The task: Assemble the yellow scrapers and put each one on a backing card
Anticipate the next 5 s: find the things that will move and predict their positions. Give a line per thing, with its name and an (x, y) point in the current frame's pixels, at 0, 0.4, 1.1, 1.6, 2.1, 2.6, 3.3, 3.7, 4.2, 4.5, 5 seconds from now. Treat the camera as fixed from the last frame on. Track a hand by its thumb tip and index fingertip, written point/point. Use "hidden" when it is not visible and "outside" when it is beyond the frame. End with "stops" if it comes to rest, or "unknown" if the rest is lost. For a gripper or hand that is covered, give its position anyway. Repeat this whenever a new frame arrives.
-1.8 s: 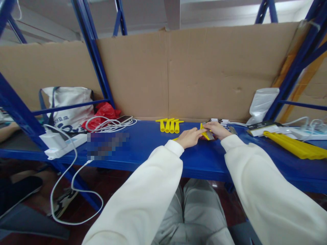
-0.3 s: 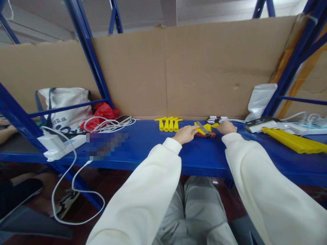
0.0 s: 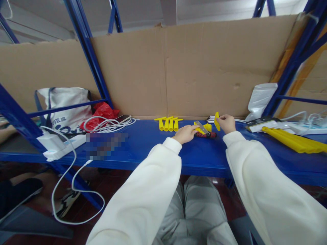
metal scraper blade: (202, 128) (202, 128) (202, 130) hidden hidden hidden (202, 124) (204, 125) (205, 129) (205, 129) (207, 132)
yellow plastic clamp plate: (217, 121) (217, 120) (202, 123) (200, 126) (199, 125) (199, 125) (200, 125) (201, 127) (202, 130) stops
left hand: (196, 130)/(199, 126) (196, 130)/(199, 126) (196, 130)/(195, 122) (196, 130)/(194, 125) (195, 129)/(197, 127) (194, 129)/(197, 127) (195, 129)/(197, 127) (196, 130)/(199, 126) (197, 132)/(200, 129) (197, 132)/(200, 130) (199, 133)/(201, 132)
right hand: (216, 118)/(217, 120) (213, 117)/(214, 116) (201, 121)/(202, 123) (199, 123)/(200, 124) (197, 123)/(201, 124) (197, 124)/(198, 126) (219, 124)/(216, 123) (224, 129)/(220, 127) (222, 127)/(221, 127) (219, 126)/(218, 126) (201, 124)/(202, 125)

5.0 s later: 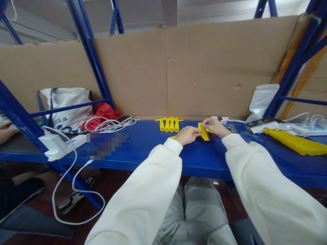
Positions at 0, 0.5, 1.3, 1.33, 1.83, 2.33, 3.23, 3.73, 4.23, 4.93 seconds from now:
yellow scraper handle: (200, 133) (200, 132) (196, 128) (196, 128) (195, 129) (183, 125) (186, 136) stops
metal scraper blade: (207, 133) (207, 134) hidden hidden hidden hidden (191, 117) stops
yellow plastic clamp plate: (203, 132) (203, 132) (200, 126) (200, 126) (198, 127) (184, 109) (190, 121) stops
small metal screw: hidden hidden hidden hidden hidden hidden hidden hidden (215, 121) (198, 121)
left hand: (199, 134)/(202, 133) (199, 134)/(202, 133) (195, 130)/(198, 127) (195, 130)/(197, 126) (191, 133)/(194, 123) (187, 119)/(186, 113) (194, 128)/(191, 126) stops
right hand: (201, 125)/(203, 126) (200, 126)/(201, 127) (198, 128)/(199, 129) (198, 128)/(199, 130) (196, 128)/(198, 130) (229, 129)/(225, 124) (228, 128)/(225, 128) unknown

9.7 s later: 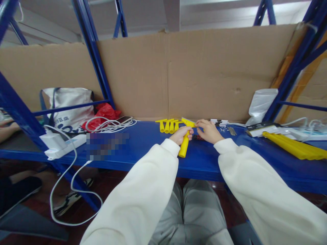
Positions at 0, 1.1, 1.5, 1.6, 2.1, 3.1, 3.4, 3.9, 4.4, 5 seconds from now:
metal scraper blade: (189, 120) (192, 116) (192, 114) (192, 113) (193, 111) (192, 113) (190, 115) (190, 117) (186, 118) hidden
yellow plastic clamp plate: (189, 122) (192, 119) (191, 118) (191, 117) (192, 116) (192, 117) (190, 118) (189, 121) (186, 121) (182, 123)
left hand: (192, 130)/(191, 128) (195, 129)/(193, 126) (194, 127)/(190, 124) (194, 126)/(189, 124) (195, 125)/(190, 123) (194, 129)/(193, 125) (192, 128)/(191, 124) (192, 129)/(190, 126) (189, 128)/(186, 126) (187, 129)/(185, 127)
right hand: (197, 128)/(193, 127) (200, 122)/(199, 124) (201, 121)/(198, 121) (202, 120)/(198, 121) (202, 119)/(199, 119) (199, 121)/(197, 122) (198, 124)/(195, 122) (199, 126)/(193, 123) (201, 132)/(202, 131) (203, 135)/(207, 133)

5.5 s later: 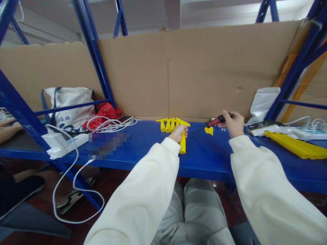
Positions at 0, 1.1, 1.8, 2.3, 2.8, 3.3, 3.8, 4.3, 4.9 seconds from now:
red and black screwdriver: (215, 122) (215, 118) (213, 117) (214, 119) (213, 117) (214, 116) (214, 118) (213, 115) (213, 115)
right hand: (220, 109)/(224, 115) (224, 107)/(225, 110) (223, 109)/(224, 108) (223, 106)/(223, 113) (224, 105)/(227, 115) stops

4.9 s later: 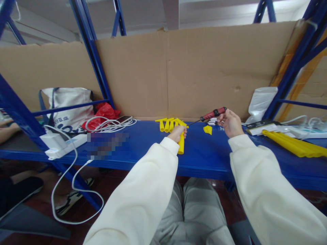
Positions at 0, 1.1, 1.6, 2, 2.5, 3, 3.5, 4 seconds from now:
right hand: (224, 104)/(224, 112) (223, 106)/(227, 114) (222, 106)/(226, 112) (224, 105)/(225, 112) (223, 105)/(227, 114) (223, 104)/(223, 111) (223, 105)/(229, 115) (225, 105)/(232, 116)

